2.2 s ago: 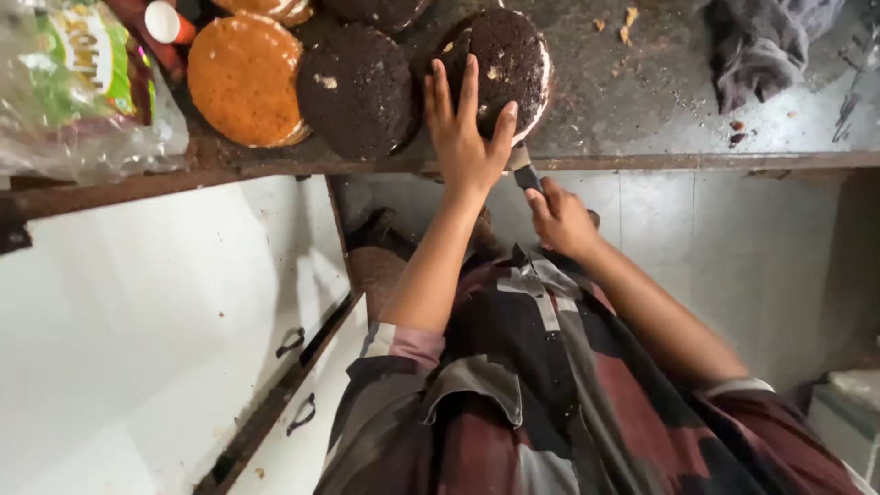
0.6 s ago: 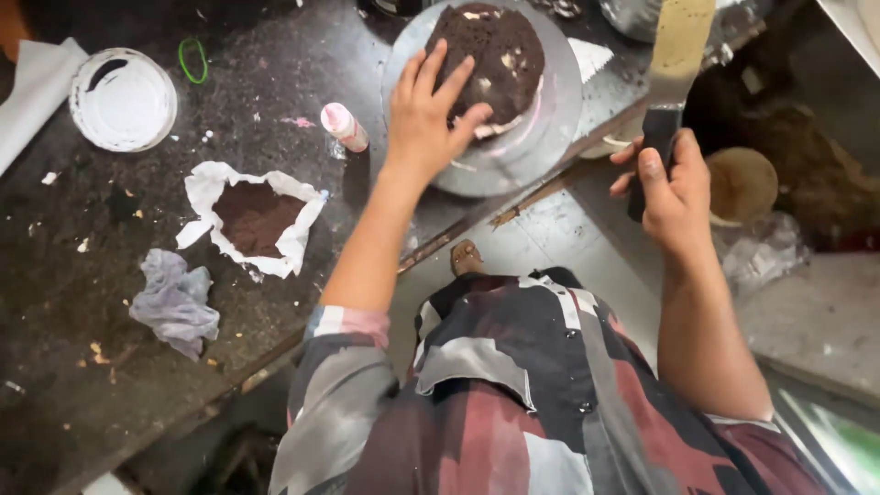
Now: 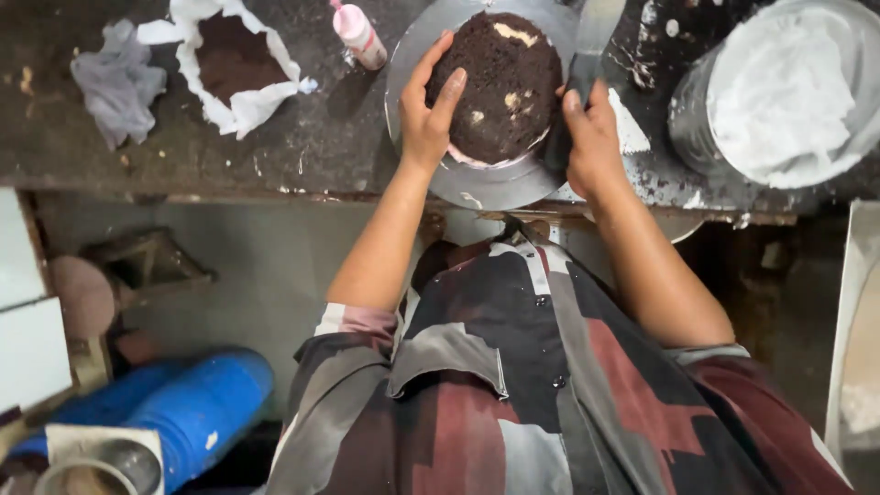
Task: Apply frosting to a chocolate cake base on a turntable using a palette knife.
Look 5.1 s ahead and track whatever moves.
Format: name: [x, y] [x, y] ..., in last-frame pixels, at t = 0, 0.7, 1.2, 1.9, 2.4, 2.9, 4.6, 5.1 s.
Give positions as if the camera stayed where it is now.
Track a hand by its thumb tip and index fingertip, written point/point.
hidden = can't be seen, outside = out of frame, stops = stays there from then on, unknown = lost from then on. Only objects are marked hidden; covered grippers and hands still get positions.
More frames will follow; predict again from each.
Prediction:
layered chocolate cake: [495, 87] [498, 96] [464, 133] stops
black-handled palette knife: [587, 58] [662, 51] [740, 54] [846, 112] [667, 100] [576, 111] [578, 205] [844, 232]
round metal cake turntable: [488, 103] [488, 103] [493, 103] [483, 105] [474, 124] [434, 164] [390, 151] [513, 151]
left hand: [463, 76]/[451, 37] [469, 92]/[440, 46] [400, 90]/[378, 56] [370, 113]/[366, 89] [382, 133]/[367, 107] [379, 155]/[358, 135] [244, 195]/[237, 173] [419, 167]/[414, 144]
right hand: [574, 93]/[568, 91] [623, 105]/[641, 86] [676, 100]/[708, 78] [740, 172]/[762, 162] [627, 175]/[638, 169] [558, 147]/[564, 134] [619, 199]/[611, 201] [812, 227]/[849, 211]

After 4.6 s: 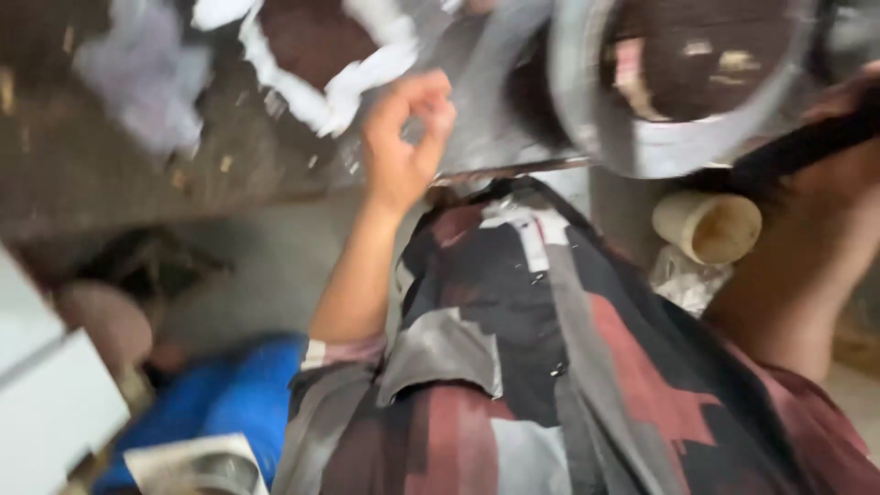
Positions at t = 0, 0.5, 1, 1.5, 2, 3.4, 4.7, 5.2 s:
layered chocolate cake: [712, 48] [712, 48] [712, 48] [712, 48] [712, 48] [712, 48] [833, 96] outside
black-handled palette knife: [825, 140] outside outside outside outside outside hidden outside
round metal cake turntable: [687, 62] [754, 69] [741, 88] [850, 109] stops
left hand: [444, 112]/[441, 83] [621, 84]/[607, 54] [646, 71]/[635, 56] outside outside outside [874, 177]/[875, 101] [821, 213]/[861, 143]

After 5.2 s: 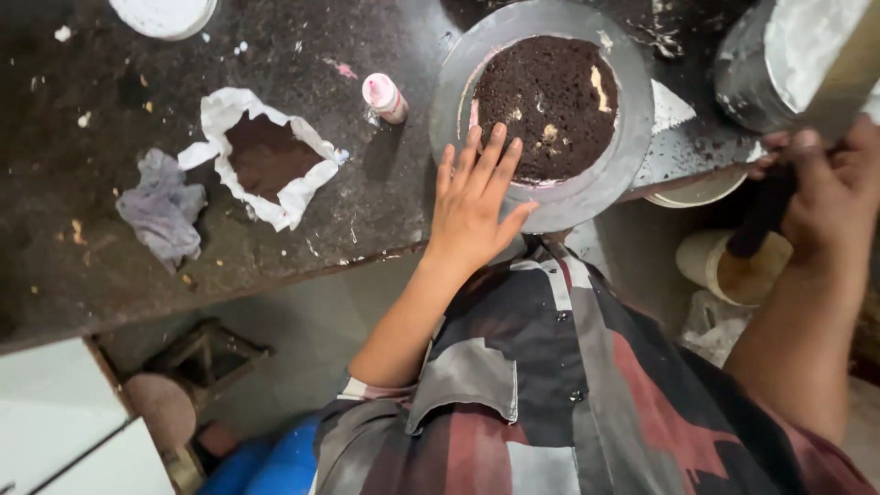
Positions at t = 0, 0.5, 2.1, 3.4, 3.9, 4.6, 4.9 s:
layered chocolate cake: [545, 110] [543, 127] [515, 122] stops
black-handled palette knife: [822, 117] outside [764, 79] [862, 153] [742, 129] [837, 168] outside
left hand: [532, 205]/[515, 143] [524, 207]/[510, 151] [517, 202]/[493, 167] [652, 164]/[664, 132] [515, 203]/[506, 181] [700, 115]/[725, 125] [678, 195]/[691, 166]
right hand: [810, 138]/[812, 132] outside [742, 181]/[734, 123] [869, 168]/[841, 128] [825, 196]/[781, 145] [851, 177]/[824, 154] outside/[870, 148]

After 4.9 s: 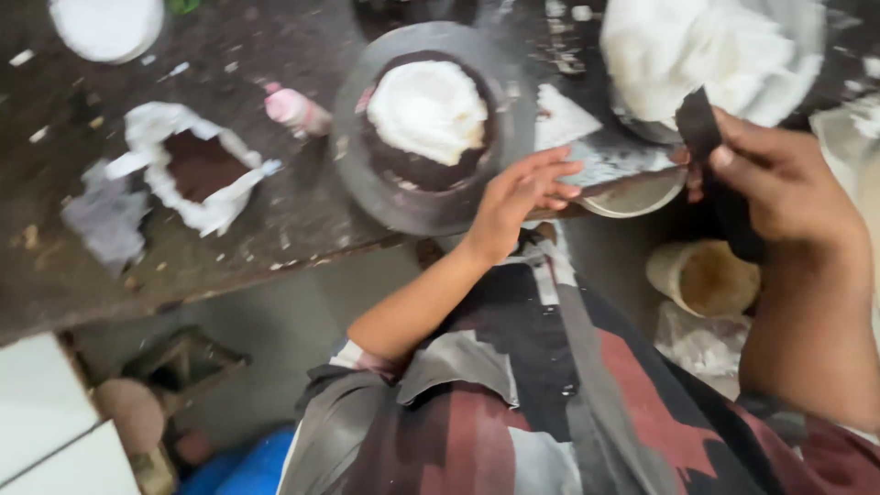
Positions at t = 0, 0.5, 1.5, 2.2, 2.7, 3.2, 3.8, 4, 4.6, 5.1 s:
black-handled palette knife: [694, 117] [519, 120] [526, 92] [484, 163] [468, 142] [517, 94] [520, 96] [464, 165] [486, 174] [469, 173]
round metal cake turntable: [435, 129] [438, 123] [400, 122] [382, 129] [381, 133] [386, 127] [389, 128] [394, 123] [414, 122] [414, 117]
left hand: [537, 176]/[557, 151] [361, 167]/[357, 160] [382, 187]/[297, 166] [396, 204]/[294, 195] [360, 187]/[251, 157] [400, 181]/[301, 154] [369, 176]/[264, 145] [394, 172]/[296, 134] [335, 176]/[318, 173] [321, 169]/[319, 160]
right hand: [706, 160]/[689, 126] [549, 166]/[521, 135] [555, 150]/[538, 121] [528, 193]/[508, 165] [512, 175]/[496, 149] [543, 150]/[532, 122] [539, 149]/[528, 125] [515, 192]/[496, 169] [540, 198]/[512, 171] [514, 205]/[491, 175]

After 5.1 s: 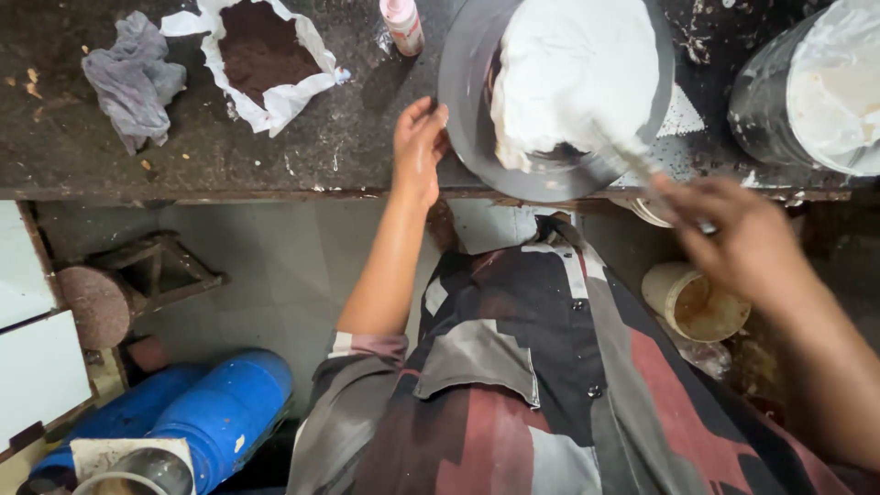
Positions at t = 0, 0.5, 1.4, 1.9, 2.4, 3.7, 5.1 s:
black-handled palette knife: [635, 168] [683, 113] [686, 124] [672, 142] [660, 138] hidden [703, 67]
round metal cake turntable: [555, 88] [563, 82] [563, 78] [566, 84] [566, 83] [593, 73] [595, 85]
left hand: [443, 110]/[435, 99] [457, 72]/[451, 61] [458, 45]/[453, 35] [489, 152]/[486, 144] [499, 175]/[505, 172] [576, 206]/[570, 181] [521, 173]/[516, 181]
right hand: [675, 216]/[663, 177] [700, 183]/[694, 146] [715, 178]/[716, 146] [700, 182]/[689, 148] [694, 187]/[683, 151] unknown

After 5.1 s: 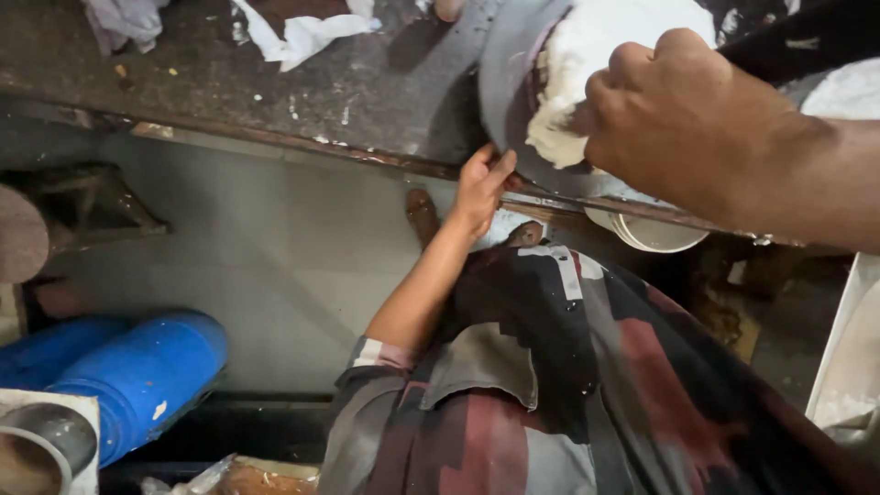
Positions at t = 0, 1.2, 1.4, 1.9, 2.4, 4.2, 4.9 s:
black-handled palette knife: [756, 58] [566, 140] [568, 142] [631, 109] [713, 67] hidden [807, 216]
round metal cake turntable: [598, 85] [612, 95] [611, 93] [614, 93] stops
left hand: [515, 160]/[507, 168] [524, 167]/[532, 157] [530, 173]/[534, 165] [526, 174]/[532, 166] [525, 164]/[535, 160] [662, 268]/[688, 231] [746, 172]/[726, 173]
right hand: [666, 139]/[642, 127] [638, 137]/[640, 134] [644, 136]/[647, 127] [629, 140]/[631, 132] [638, 142]/[636, 134] unknown

